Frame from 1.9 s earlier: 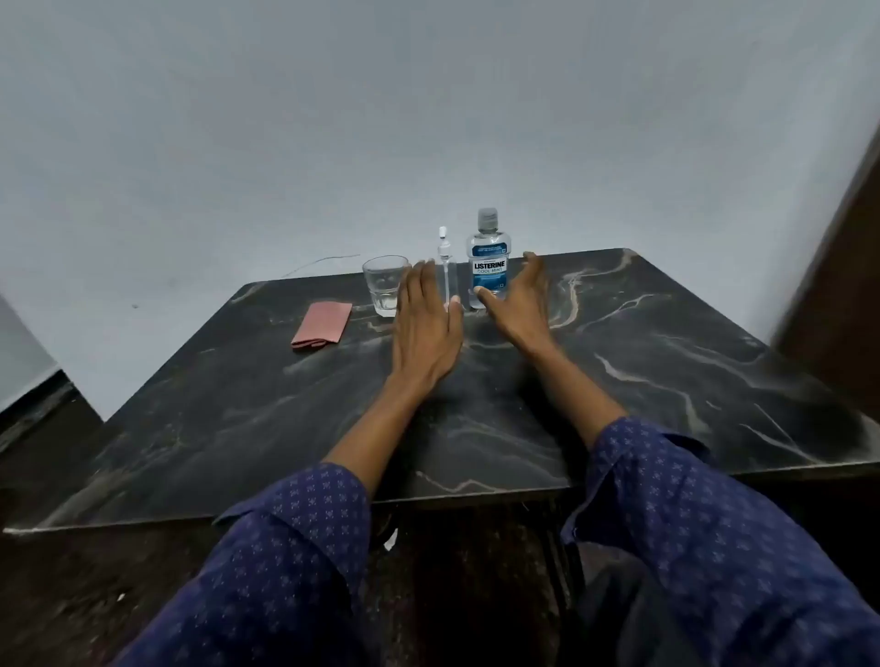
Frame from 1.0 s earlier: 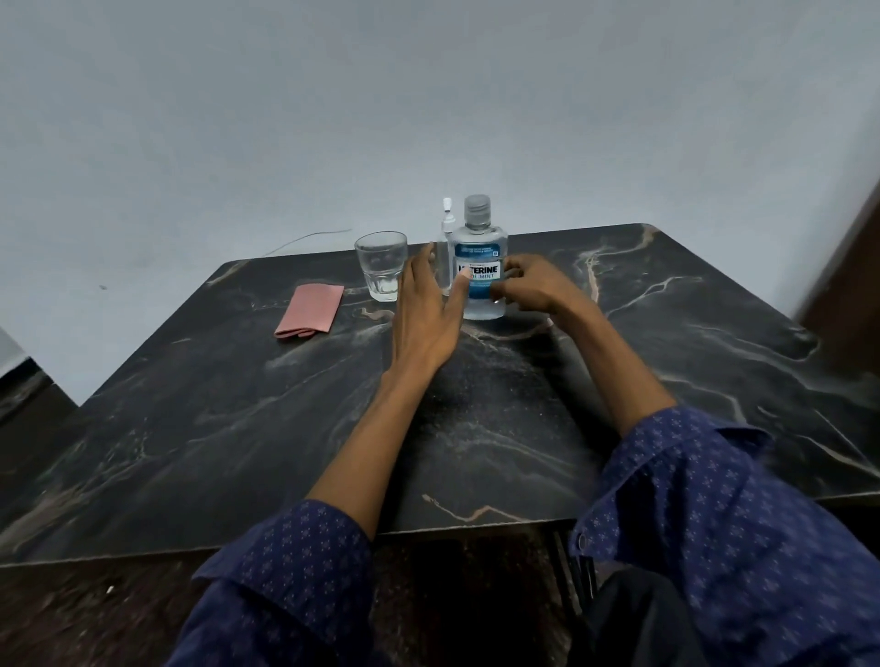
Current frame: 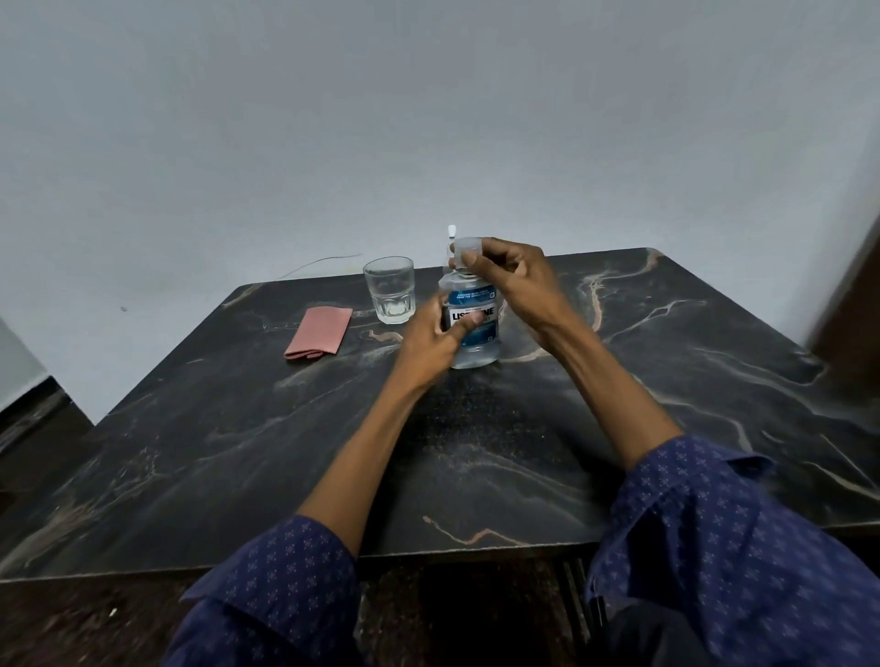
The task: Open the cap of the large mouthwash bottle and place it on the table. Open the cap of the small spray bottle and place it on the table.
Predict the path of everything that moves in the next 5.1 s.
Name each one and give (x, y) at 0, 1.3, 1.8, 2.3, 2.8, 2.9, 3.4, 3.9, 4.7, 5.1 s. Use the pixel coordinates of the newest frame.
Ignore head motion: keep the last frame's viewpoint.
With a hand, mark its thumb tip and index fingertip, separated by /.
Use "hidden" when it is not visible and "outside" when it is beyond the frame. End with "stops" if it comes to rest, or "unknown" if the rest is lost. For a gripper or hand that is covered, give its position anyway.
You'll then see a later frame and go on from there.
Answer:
large Listerine mouthwash bottle: (470, 318) (480, 316) (481, 316) (482, 315) (483, 315) (483, 315) (506, 305) (535, 292) (519, 299) (519, 299)
translucent mouthwash cap: (467, 250) (479, 247) (477, 245) (480, 236) (536, 245) (541, 277) (556, 302) (570, 326) stops
small clear spray bottle: (448, 270) (448, 270) (448, 270) (448, 270) (448, 270) (448, 270) (448, 270) (448, 270) (463, 282) (440, 309)
white pump cap with tube: (451, 235) (451, 235) (451, 235) (451, 235) (451, 235) (451, 235) (451, 235) (451, 235) (459, 240) (435, 266)
left hand: (480, 311)/(468, 296) (494, 310)/(479, 291) (494, 310)/(475, 292) (497, 311)/(478, 291) (495, 314)/(477, 293) (495, 314)/(475, 291) (509, 313)/(492, 294) (528, 279)/(488, 275) (472, 277)/(453, 270) (453, 306)/(435, 297)
right hand: (467, 257)/(459, 247) (473, 249)/(475, 230) (475, 245)/(473, 229) (480, 236)/(484, 221) (522, 234)/(543, 235) (527, 270)/(541, 275) (547, 338)/(572, 319) (584, 266)/(569, 249) (573, 241)/(554, 243) (576, 214)/(570, 214)

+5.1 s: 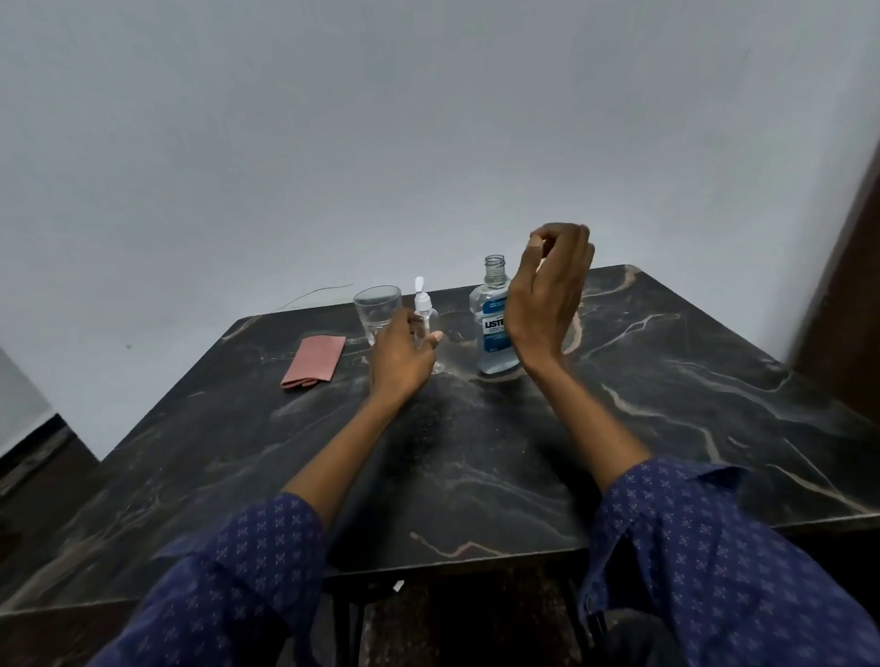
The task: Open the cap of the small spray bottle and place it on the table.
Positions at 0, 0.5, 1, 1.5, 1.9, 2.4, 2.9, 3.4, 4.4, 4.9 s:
small clear spray bottle: (428, 334) (427, 355) (427, 359) (427, 362) (427, 364) (424, 364) (424, 359) (405, 355) (410, 352) (414, 352)
white pump cap with tube: (421, 294) (419, 306) (421, 309) (421, 311) (417, 313) (418, 309) (456, 259) (456, 292) (443, 368) (438, 378)
left hand: (439, 331)/(422, 324) (427, 355)/(420, 338) (417, 364)/(422, 335) (434, 362)/(427, 342) (432, 369)/(430, 344) (441, 365)/(428, 348) (444, 363)/(433, 354) (421, 355)/(404, 341) (428, 358)/(411, 347) (434, 357)/(414, 347)
right hand: (543, 244)/(538, 243) (406, 317)/(432, 290) (415, 319)/(424, 316) (410, 323)/(432, 314) (407, 328)/(427, 316) (415, 321)/(421, 315) (459, 260)/(461, 250) (453, 287)/(458, 295) (438, 366)/(462, 364) (496, 255)/(510, 262)

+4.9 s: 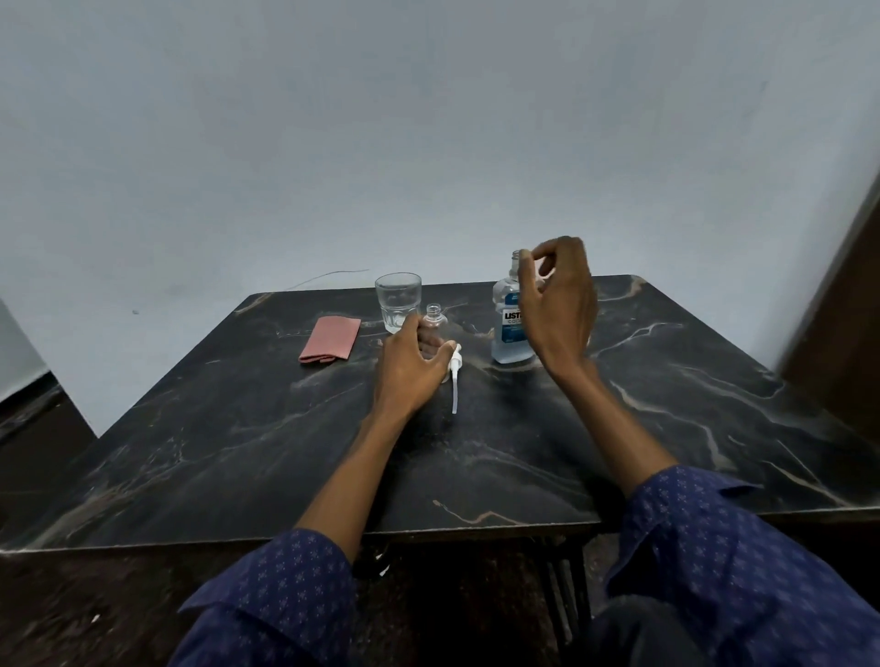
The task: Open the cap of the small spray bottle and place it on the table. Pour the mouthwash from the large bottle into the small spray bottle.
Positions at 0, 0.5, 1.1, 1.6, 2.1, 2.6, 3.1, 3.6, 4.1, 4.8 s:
large Listerine mouthwash bottle: (512, 314) (525, 313) (504, 310) (507, 299) (503, 303) (501, 301) stops
left hand: (454, 343)/(435, 332) (448, 341)/(429, 319) (452, 340)/(429, 315) (443, 339)/(428, 306) (442, 343)/(432, 311) stops
right hand: (527, 249)/(538, 257) (499, 331)/(531, 306) (489, 329)/(503, 296) (503, 317)/(504, 288) (509, 319)/(510, 291) (514, 315)/(511, 286) (516, 306)/(507, 278) stops

